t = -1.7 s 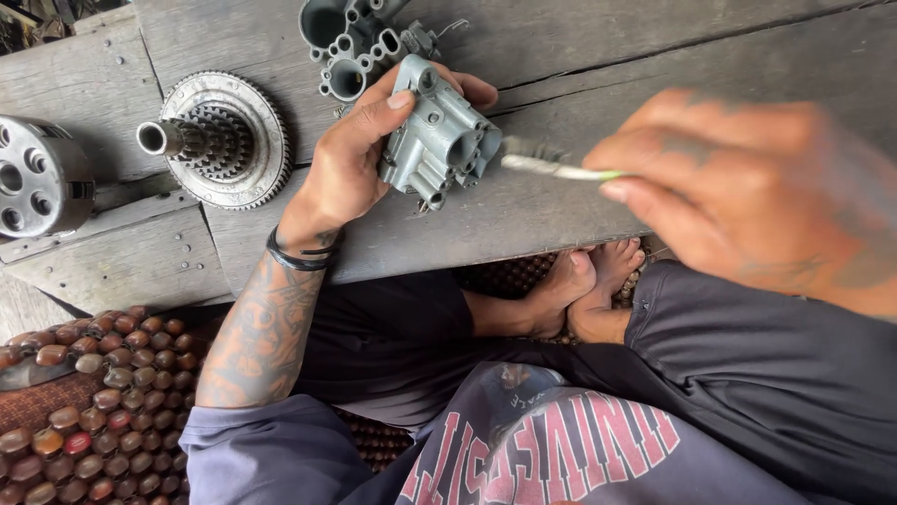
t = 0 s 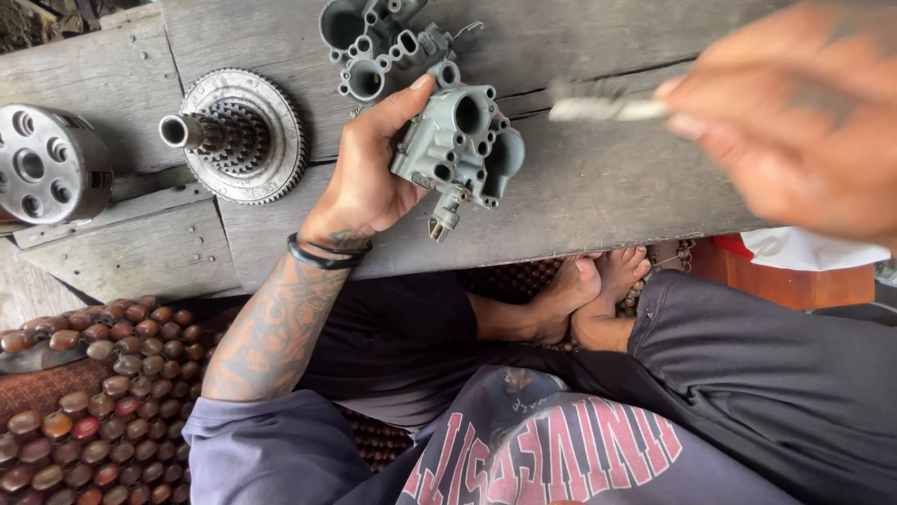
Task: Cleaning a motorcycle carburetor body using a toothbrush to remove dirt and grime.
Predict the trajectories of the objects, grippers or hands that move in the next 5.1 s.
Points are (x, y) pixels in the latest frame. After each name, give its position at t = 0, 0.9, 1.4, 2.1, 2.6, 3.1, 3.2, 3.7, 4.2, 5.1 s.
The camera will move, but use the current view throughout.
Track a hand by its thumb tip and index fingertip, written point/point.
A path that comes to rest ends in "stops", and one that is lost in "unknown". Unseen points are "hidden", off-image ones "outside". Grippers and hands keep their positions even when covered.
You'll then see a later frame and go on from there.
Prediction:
gray metal carburetor body: (457, 146) (476, 167) (481, 172) (476, 173) (476, 175) (476, 181) (479, 186) (476, 188) (479, 194) (477, 184)
white and green toothbrush: (656, 108) (626, 93) (645, 102) (670, 121) (669, 123) outside (643, 17) (640, 0) (624, 38) (616, 87)
left hand: (418, 87)/(461, 102) (454, 137)/(491, 113) (465, 165)/(472, 118) (459, 168)/(460, 122) (460, 174)/(461, 126) (442, 168)/(474, 128) (442, 169)/(479, 129) (444, 169)/(484, 137) (444, 172)/(486, 132) (450, 159)/(488, 124)
right hand: (702, 93)/(682, 79) (642, 105)/(615, 93) (612, 126)/(582, 113) (635, 149)/(592, 129) (639, 142)/(599, 126) (622, 12)/(603, 15) (619, 40)/(596, 39) (600, 57)/(579, 61) (571, 101)/(556, 110) (582, 134)/(552, 148)

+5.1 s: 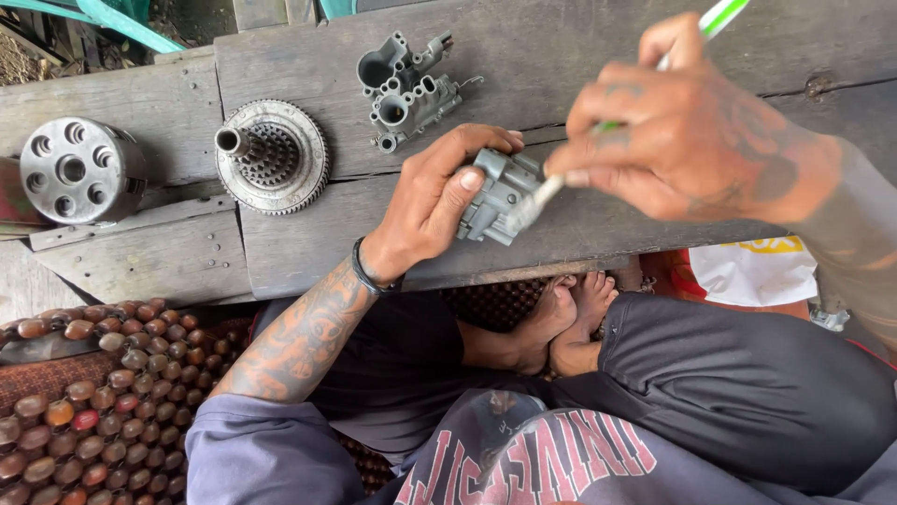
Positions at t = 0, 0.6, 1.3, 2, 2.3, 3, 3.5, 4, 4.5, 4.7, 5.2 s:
gray metal carburetor body: (499, 195) (513, 185) (516, 189) (516, 189) (519, 187) (511, 171) (503, 170) stops
white and green toothbrush: (610, 126) (654, 138) (640, 147) (632, 160) (659, 116) (654, 113) (620, 166) (632, 166) (658, 159) (607, 196) (637, 179)
left hand: (482, 172)/(509, 150) (502, 166)/(513, 138) (513, 175)/(517, 147) (509, 172)/(512, 145) (509, 170)/(515, 144) (494, 151)/(503, 128) (481, 150)/(489, 130) (482, 152)/(495, 135) stops
right hand: (582, 162)/(560, 170) (600, 155)/(566, 169) (596, 151)/(555, 163) (594, 158)/(563, 163) (648, 122)/(597, 122) (600, 144)/(586, 141) (597, 179)/(573, 174) (606, 181)/(583, 170) (626, 183)/(603, 170) (589, 204)/(573, 198) (617, 191)/(588, 186)

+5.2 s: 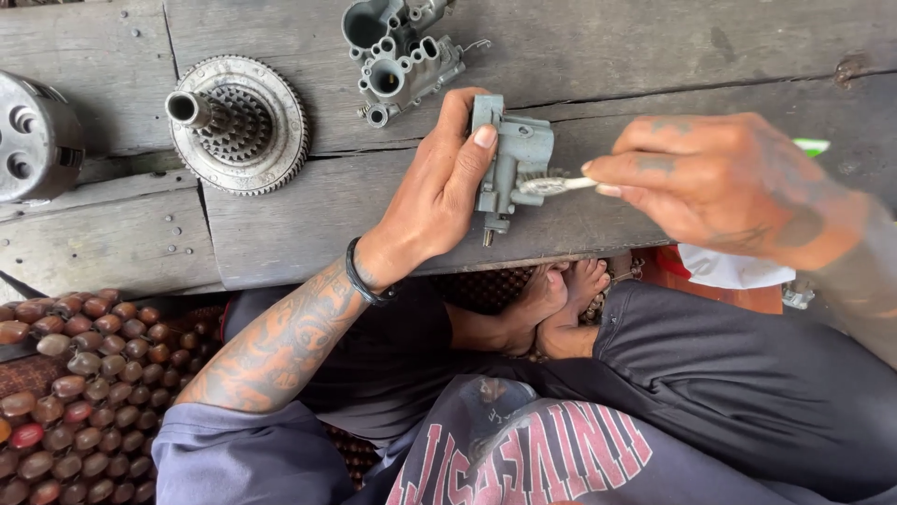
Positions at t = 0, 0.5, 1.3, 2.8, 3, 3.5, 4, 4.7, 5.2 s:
white and green toothbrush: (659, 171) (675, 180) (666, 205) (671, 140) (669, 155) (678, 155) (644, 159) (648, 161) (652, 159)
right hand: (633, 183)/(603, 175) (652, 185)/(613, 180) (635, 202)/(592, 187) (621, 146)/(608, 132) (628, 162)/(605, 148) (629, 166)/(605, 150) (606, 164)/(585, 152) (619, 168)/(591, 156) (643, 167)/(618, 149)

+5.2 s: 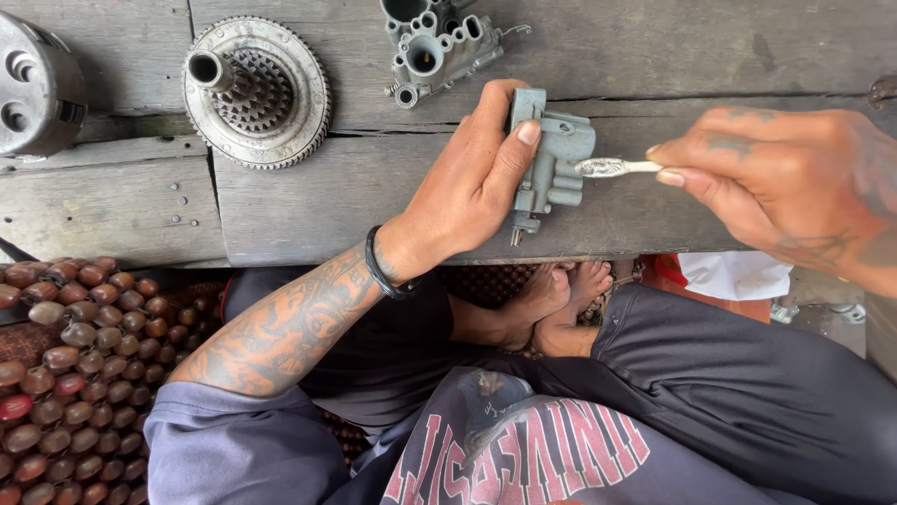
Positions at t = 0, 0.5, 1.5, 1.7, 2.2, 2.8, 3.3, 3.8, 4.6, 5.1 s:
white and green toothbrush: (687, 167) (661, 174) (674, 141) (712, 158) (655, 156) (672, 175) (697, 173) (695, 185) (647, 185) (668, 174)
left hand: (531, 129)/(537, 108) (530, 130)/(539, 110) (529, 126)/(540, 111) (525, 124)/(540, 110) (523, 123)/(537, 104) (522, 124)/(539, 103) (524, 125)/(542, 103) (524, 122)/(543, 104) (521, 120)/(539, 104) (515, 117)/(539, 108)
right hand: (676, 174)/(653, 154) (650, 178)/(626, 161) (639, 150)/(615, 134) (660, 168)/(639, 152) (627, 165)/(607, 146) (640, 184)/(617, 167) (657, 188)/(633, 168) (657, 199)/(630, 176) (622, 193)/(597, 173) (627, 184)/(606, 163)

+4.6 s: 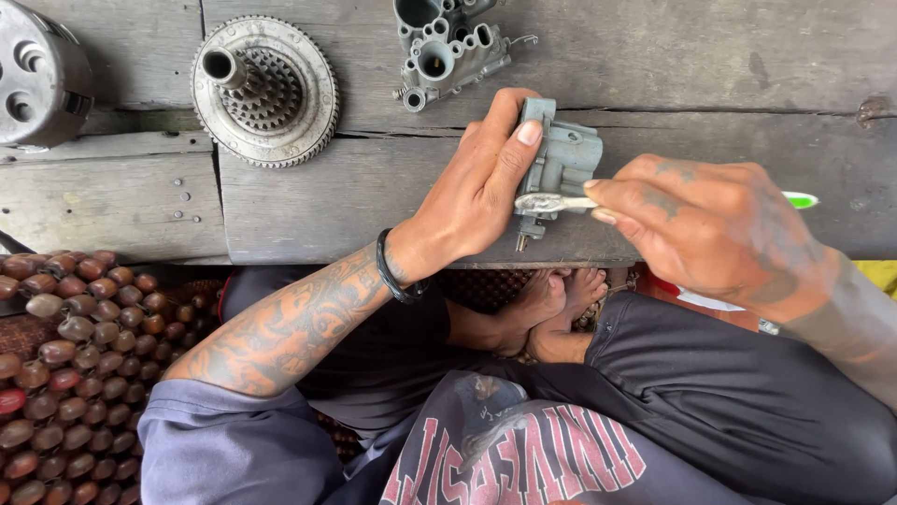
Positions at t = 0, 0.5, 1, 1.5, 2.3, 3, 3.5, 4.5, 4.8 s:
gray metal carburetor body: (558, 164) (554, 165) (551, 170) (552, 173) (561, 186) (561, 185) (551, 188) stops
white and green toothbrush: (648, 202) (667, 192) (667, 191) (646, 205) (658, 100) (658, 98) (647, 147) (650, 141) (693, 170)
left hand: (532, 134)/(547, 118) (527, 130)/(547, 122) (520, 116)/(545, 125) (528, 117)/(538, 138) (550, 126)/(553, 152) (549, 124)/(549, 150) (550, 128)/(547, 155) (545, 126)/(539, 153) (544, 126)/(536, 155)
right hand: (622, 208)/(600, 188) (628, 200)/(609, 179) (635, 200)/(618, 181) (627, 205)/(599, 190) (642, 124)/(615, 127) (619, 133)/(606, 140) (618, 161)/(603, 175) (613, 158)/(597, 152) (663, 180)/(632, 167)

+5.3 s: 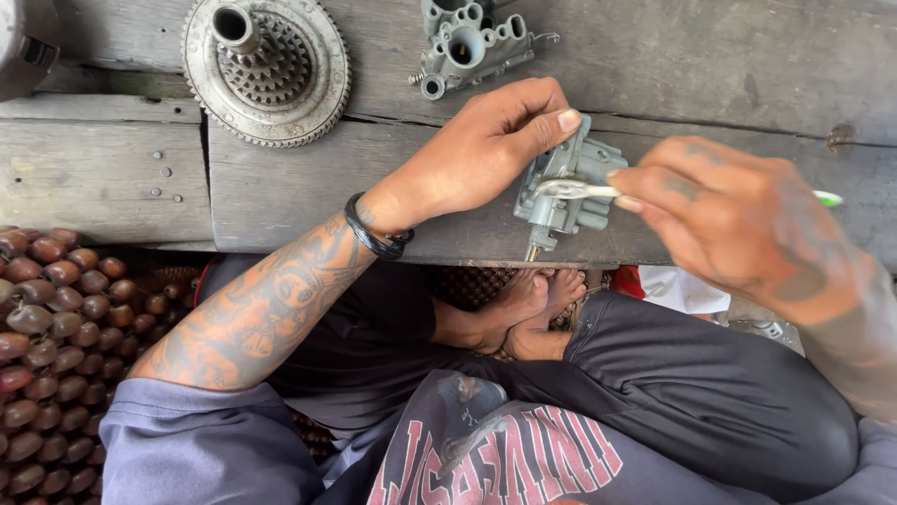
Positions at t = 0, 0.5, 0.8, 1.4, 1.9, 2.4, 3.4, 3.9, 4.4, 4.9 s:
gray metal carburetor body: (568, 182) (574, 182) (574, 184) (573, 186) (571, 186) (565, 189) (574, 194) (566, 191) (572, 186) (557, 166)
white and green toothbrush: (673, 194) (718, 189) (702, 190) (708, 147) (701, 177) (679, 175) (749, 109) (675, 198) (691, 193) (691, 180)
left hand: (570, 121)/(553, 148) (569, 123)/(558, 151) (570, 124)/(557, 150) (565, 118)/(549, 153) (566, 118)/(549, 153) (564, 119)/(551, 150) (571, 125)/(550, 156) (569, 167)/(568, 134) (575, 153)/(571, 147) (562, 104)/(572, 108)
right hand: (658, 199)/(631, 182) (676, 197)/(653, 182) (673, 202)/(648, 186) (665, 155)/(652, 142) (666, 182)/(648, 164) (650, 189)/(630, 168) (699, 121)/(688, 110) (648, 217)/(646, 191) (653, 201)/(665, 191) (655, 181)/(672, 164)

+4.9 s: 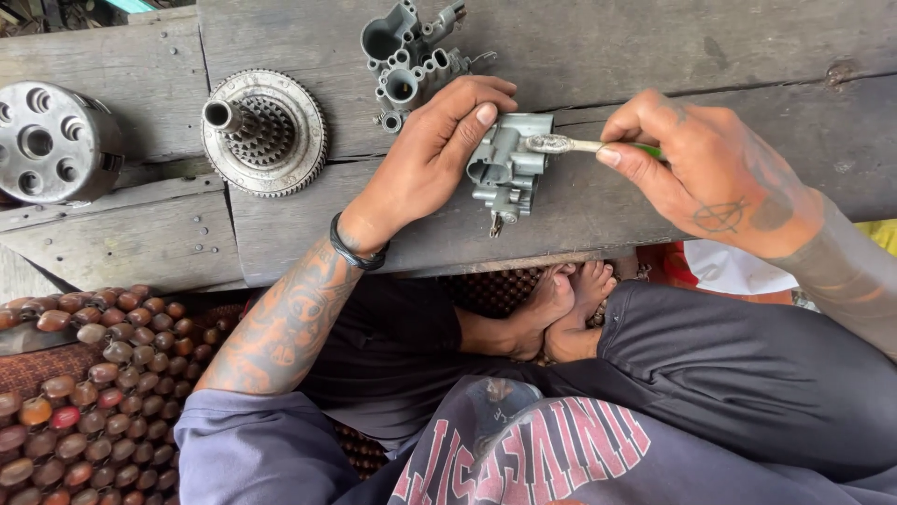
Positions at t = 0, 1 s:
gray metal carburetor body: (509, 166) (527, 161)
white and green toothbrush: (642, 150) (634, 180)
left hand: (492, 113)/(512, 114) (519, 179)/(532, 127)
right hand: (610, 158)/(619, 140) (620, 201)/(612, 188)

